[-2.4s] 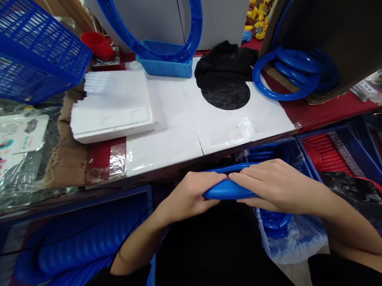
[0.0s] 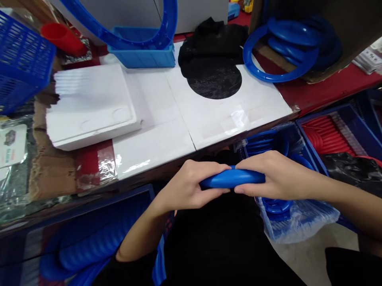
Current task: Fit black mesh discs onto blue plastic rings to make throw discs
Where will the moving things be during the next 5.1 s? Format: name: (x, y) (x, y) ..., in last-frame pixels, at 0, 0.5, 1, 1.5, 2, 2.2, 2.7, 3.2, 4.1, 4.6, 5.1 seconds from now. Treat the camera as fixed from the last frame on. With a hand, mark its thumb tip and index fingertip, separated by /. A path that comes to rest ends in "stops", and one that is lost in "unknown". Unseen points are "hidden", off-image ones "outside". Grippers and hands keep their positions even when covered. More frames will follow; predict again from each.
assembled blue ring disc with black mesh: (233, 177) (234, 171) (242, 175) (236, 169) (237, 174) (236, 175) (236, 178) (239, 173) (235, 174) (229, 181) (223, 177)
left hand: (228, 191)/(236, 171) (206, 187)/(214, 163) (225, 190)/(232, 169) (207, 183)/(212, 158) (204, 191)/(207, 167) (217, 196)/(224, 166) (221, 190)/(226, 171) (231, 188)/(236, 164) (235, 190)/(242, 171) (206, 204)/(210, 175) (217, 190)/(217, 170)
right hand: (237, 189)/(247, 183) (265, 177)/(258, 170) (262, 187)/(252, 168) (260, 176)/(255, 157) (261, 184)/(256, 160) (259, 186)/(253, 169) (247, 192)/(244, 170) (250, 185)/(247, 167) (247, 186)/(243, 169) (250, 190)/(244, 168) (235, 188)/(234, 169)

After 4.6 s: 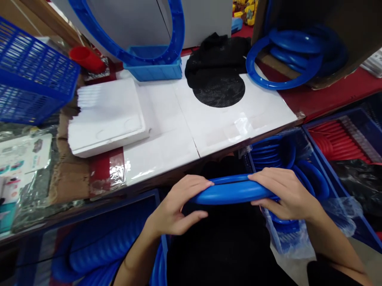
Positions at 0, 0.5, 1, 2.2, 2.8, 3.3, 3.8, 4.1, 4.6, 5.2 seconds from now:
assembled blue ring disc with black mesh: (232, 190) (226, 185) (230, 188) (229, 187) (226, 184) (214, 191) (220, 183) (225, 183) (225, 182) (222, 185)
left hand: (208, 213)/(212, 183) (220, 199)/(220, 179) (218, 206)/(223, 179) (222, 199)/(225, 180) (221, 204)/(227, 181) (176, 212)/(181, 180) (194, 197)/(194, 178) (215, 208)/(219, 179) (216, 206)/(220, 184) (199, 197)/(202, 177)
right hand: (254, 199)/(247, 177) (238, 198)/(237, 177) (242, 202)/(237, 181) (238, 196)/(237, 179) (238, 199)/(236, 179) (248, 199)/(243, 174) (241, 201)/(236, 179) (239, 200)/(233, 184) (243, 202)/(236, 182) (244, 200)/(241, 182)

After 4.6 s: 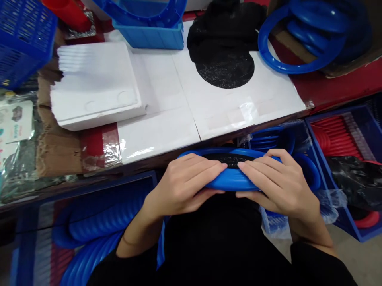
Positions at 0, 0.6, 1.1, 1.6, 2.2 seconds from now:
assembled blue ring disc with black mesh: (228, 168) (226, 171) (225, 175) (232, 170) (241, 163)
left hand: (217, 191)/(224, 169) (200, 181)/(205, 160) (208, 188)/(212, 161) (210, 184)/(214, 161) (219, 188)/(226, 160)
right hand: (244, 189)/(240, 169) (247, 187)/(246, 168) (244, 188)/(242, 172) (251, 185)/(250, 167) (249, 192)/(244, 167)

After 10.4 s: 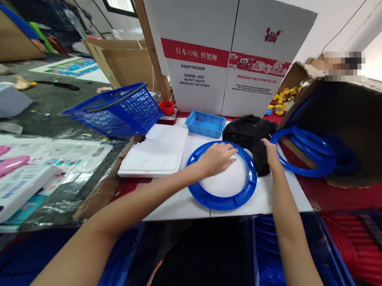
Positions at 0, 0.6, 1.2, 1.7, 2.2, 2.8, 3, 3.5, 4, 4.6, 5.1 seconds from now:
blue plastic ring: (221, 175) (239, 181) (228, 185) (224, 185) (225, 186) (226, 186) (226, 186) (227, 183) (225, 186) (218, 188) (218, 187)
black mesh disc with Throw Ball logo: (260, 157) (272, 170) (239, 184) (226, 181) (227, 180) (228, 179) (227, 180) (229, 175) (227, 178) (219, 184) (220, 184)
left hand: (237, 161)/(239, 155) (202, 196)/(219, 203) (225, 160)/(227, 156) (227, 155)/(227, 157) (229, 154)/(230, 155) (228, 155)/(230, 157) (226, 154)/(229, 156) (222, 199)/(223, 201) (219, 202)/(223, 199) (209, 217)/(213, 220) (208, 217)/(213, 221)
right hand: (257, 142)/(257, 141) (273, 147)/(271, 149) (239, 172)/(233, 161) (232, 158)/(229, 155) (235, 154)/(233, 157) (236, 154)/(235, 156) (235, 154)/(234, 156) (228, 205)/(227, 200) (227, 202)/(224, 203) (229, 210)/(218, 219) (228, 213)/(216, 222)

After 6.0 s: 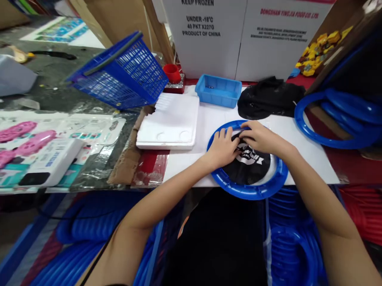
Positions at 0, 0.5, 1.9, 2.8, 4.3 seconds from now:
blue plastic ring: (247, 159) (240, 173) (241, 175) (243, 158) (238, 180)
black mesh disc with Throw Ball logo: (246, 160) (240, 169) (241, 168) (242, 151) (239, 174)
left hand: (239, 149)/(237, 140) (240, 146)/(240, 142) (239, 136)/(240, 136) (223, 131)/(224, 126) (245, 143)/(242, 142)
right hand: (244, 138)/(239, 140) (243, 143)/(242, 144) (248, 133)/(247, 133) (269, 124)/(268, 125) (247, 145)/(243, 142)

